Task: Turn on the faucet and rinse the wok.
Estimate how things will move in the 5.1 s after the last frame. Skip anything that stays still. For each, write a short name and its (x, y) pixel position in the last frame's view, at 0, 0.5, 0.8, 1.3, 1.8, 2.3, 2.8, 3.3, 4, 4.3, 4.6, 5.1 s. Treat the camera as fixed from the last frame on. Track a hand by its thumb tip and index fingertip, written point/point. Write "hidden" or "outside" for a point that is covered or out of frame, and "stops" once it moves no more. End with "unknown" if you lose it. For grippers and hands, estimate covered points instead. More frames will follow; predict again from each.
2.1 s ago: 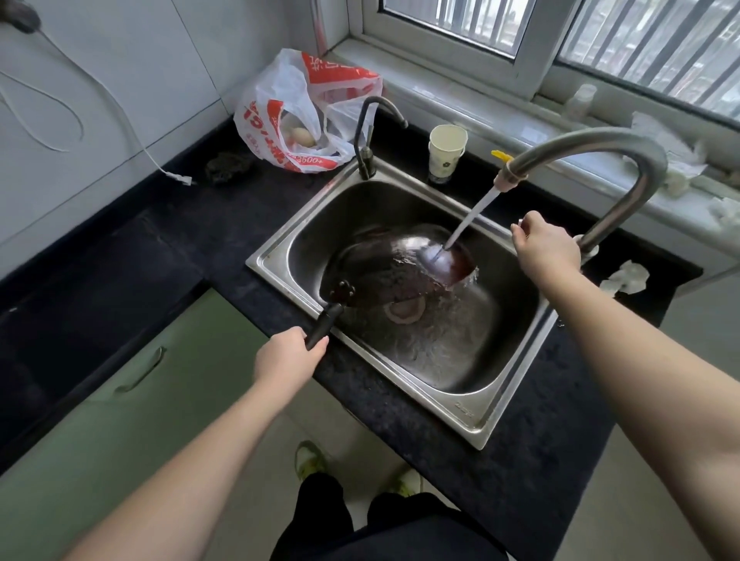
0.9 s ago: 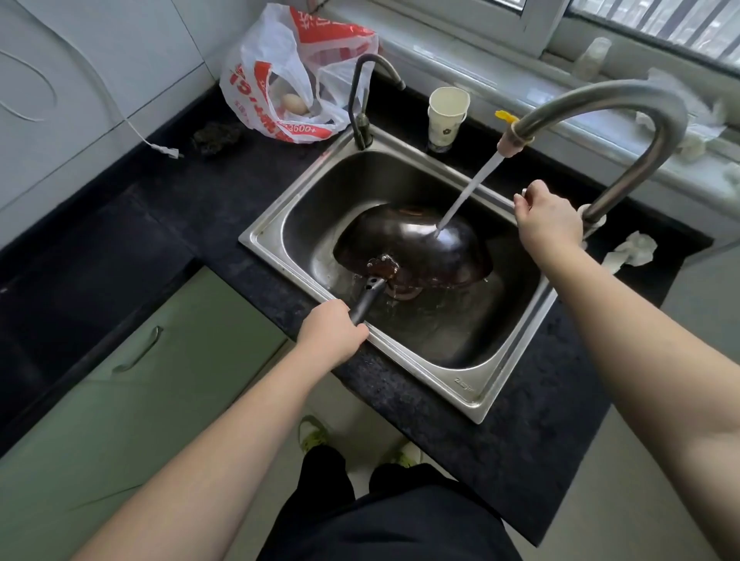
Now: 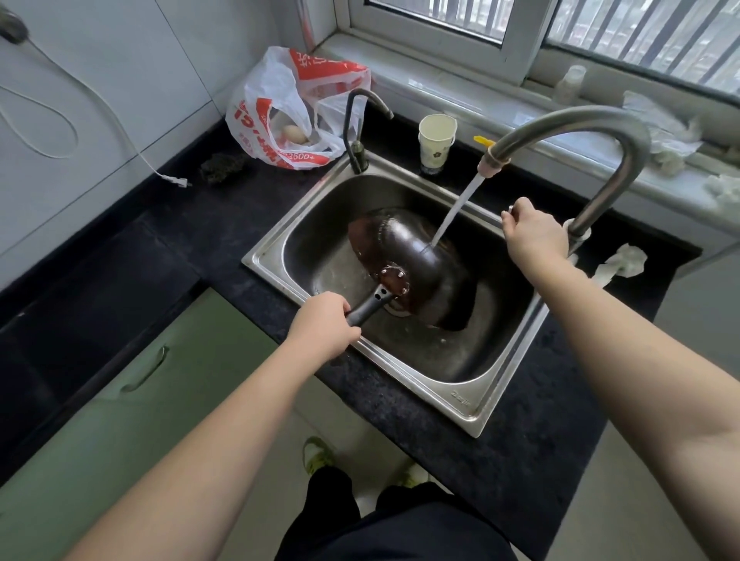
black wok: (412, 266) (415, 266) (411, 265) (405, 258) (405, 266) (412, 257) (413, 254) (412, 254) (404, 269) (398, 278) (395, 285) (398, 275)
left hand: (353, 327)/(348, 324) (356, 319)/(348, 319) (349, 323)/(344, 320) (343, 324)/(337, 318) (353, 324)/(343, 329) (369, 302)/(359, 300) (358, 298)/(351, 299) (360, 302)/(353, 289) (355, 338)/(346, 339) (345, 353)/(341, 354) (353, 362)/(341, 370) (333, 364)/(325, 373)

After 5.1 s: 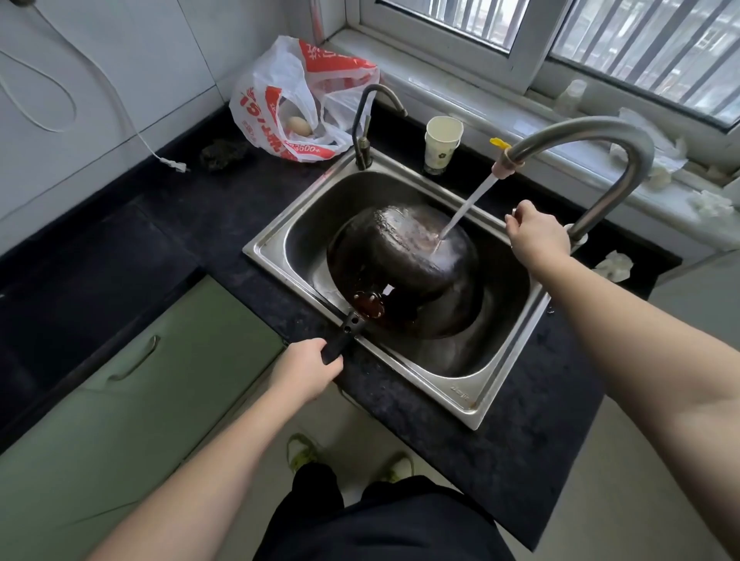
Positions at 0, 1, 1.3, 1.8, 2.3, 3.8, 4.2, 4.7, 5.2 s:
black wok: (405, 270) (401, 254) (399, 246) (405, 261) (404, 260) (398, 262) (402, 266) (405, 271) (405, 260)
left hand: (338, 356)/(329, 364) (330, 340)/(318, 348) (309, 328)/(305, 327) (316, 341)/(313, 332) (329, 355)/(325, 356) (333, 338)/(314, 346) (324, 354)/(310, 350) (324, 347)/(311, 347) (314, 361)/(309, 363)

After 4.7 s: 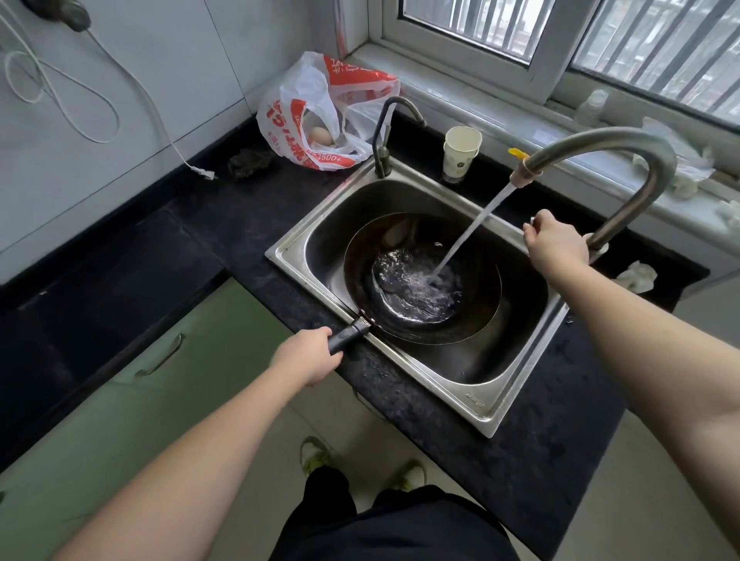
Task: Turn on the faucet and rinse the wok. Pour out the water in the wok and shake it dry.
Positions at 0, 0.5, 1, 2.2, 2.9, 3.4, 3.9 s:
black wok: (422, 278) (422, 267) (422, 272) (427, 273) (404, 268) (400, 272) (387, 269)
left hand: (341, 349)/(328, 349) (331, 364)/(325, 365) (333, 357)/(324, 357) (336, 357)/(319, 359) (333, 364)/(325, 359) (325, 366)/(322, 360) (329, 360)/(317, 365)
right hand: (530, 223)/(539, 230) (530, 224)/(539, 229) (535, 224)/(541, 231) (443, 318)/(449, 332) (332, 332)/(343, 352) (329, 328)/(336, 349) (333, 327)/(335, 342)

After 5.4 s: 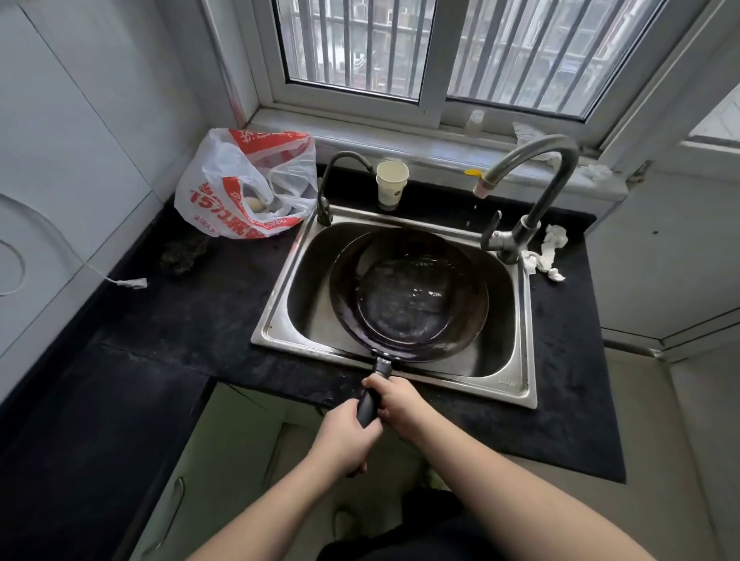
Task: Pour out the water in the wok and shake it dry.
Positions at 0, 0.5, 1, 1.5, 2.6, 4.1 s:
black wok: (408, 294) (418, 280) (401, 285) (409, 286) (389, 283) (401, 266)
left hand: (379, 418)/(370, 424) (384, 407)/(377, 412) (379, 413)/(368, 419) (372, 408)/(364, 412) (371, 407)/(359, 415) (355, 391)/(340, 388)
right hand: (364, 385)/(366, 388) (365, 369)/(377, 375) (355, 379)/(365, 383) (351, 370)/(362, 379) (345, 376)/(358, 378) (332, 360)/(342, 368)

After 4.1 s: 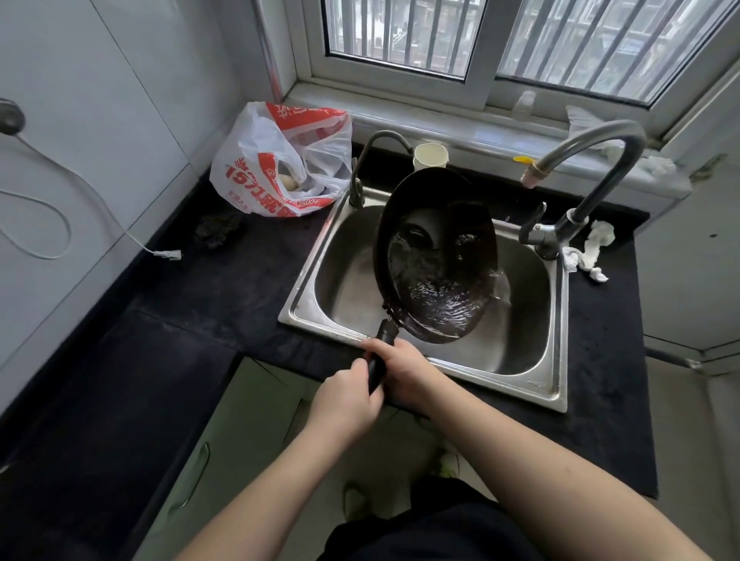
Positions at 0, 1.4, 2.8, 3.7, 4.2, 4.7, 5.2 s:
black wok: (436, 254) (426, 262) (439, 272) (446, 257) (461, 235) (471, 222) (478, 207)
left hand: (379, 379)/(364, 374) (395, 413)/(387, 415) (397, 407)/(388, 414) (416, 382)/(408, 403) (421, 365)/(418, 384) (427, 367)/(424, 387) (433, 358)/(432, 380)
right hand: (358, 345)/(368, 355) (371, 360)/(377, 368) (376, 356)/(381, 369) (385, 339)/(396, 351) (388, 320)/(391, 332) (389, 318)/(395, 330) (393, 302)/(394, 317)

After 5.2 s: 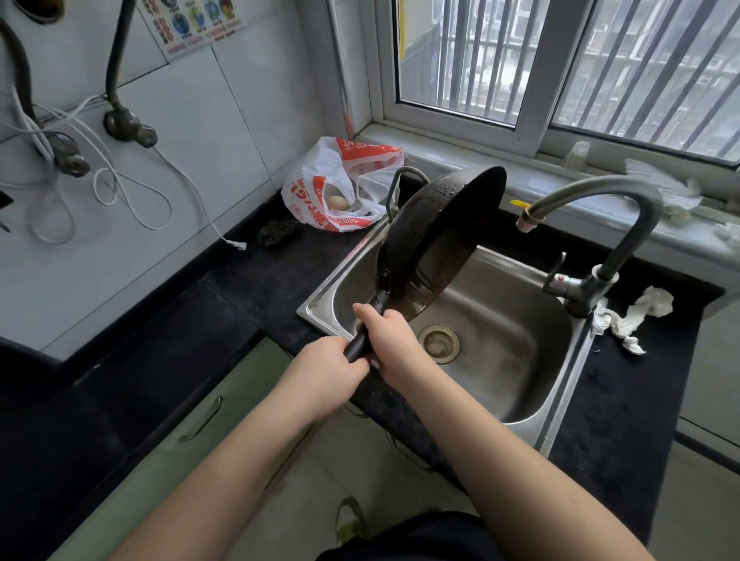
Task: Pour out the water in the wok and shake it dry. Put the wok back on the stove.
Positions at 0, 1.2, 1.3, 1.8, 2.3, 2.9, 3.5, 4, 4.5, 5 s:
black wok: (439, 237) (481, 183) (483, 175) (459, 157) (459, 123) (418, 82) (396, 67) (319, 197) (82, 411) hidden
left hand: (364, 358)/(348, 371) (344, 328)/(322, 343) (340, 321)/(313, 337) (303, 245)/(275, 237) (299, 241)/(265, 236) (335, 286)/(324, 325) (379, 345)/(365, 356) (343, 409)/(337, 416) outside outside
right hand: (353, 305)/(358, 321) (342, 280)/(351, 294) (335, 273)/(344, 286) (307, 212)/(308, 230) (289, 193)/(293, 214) (309, 227)/(316, 236) (337, 278)/(355, 282) (288, 345)/(306, 348) outside outside

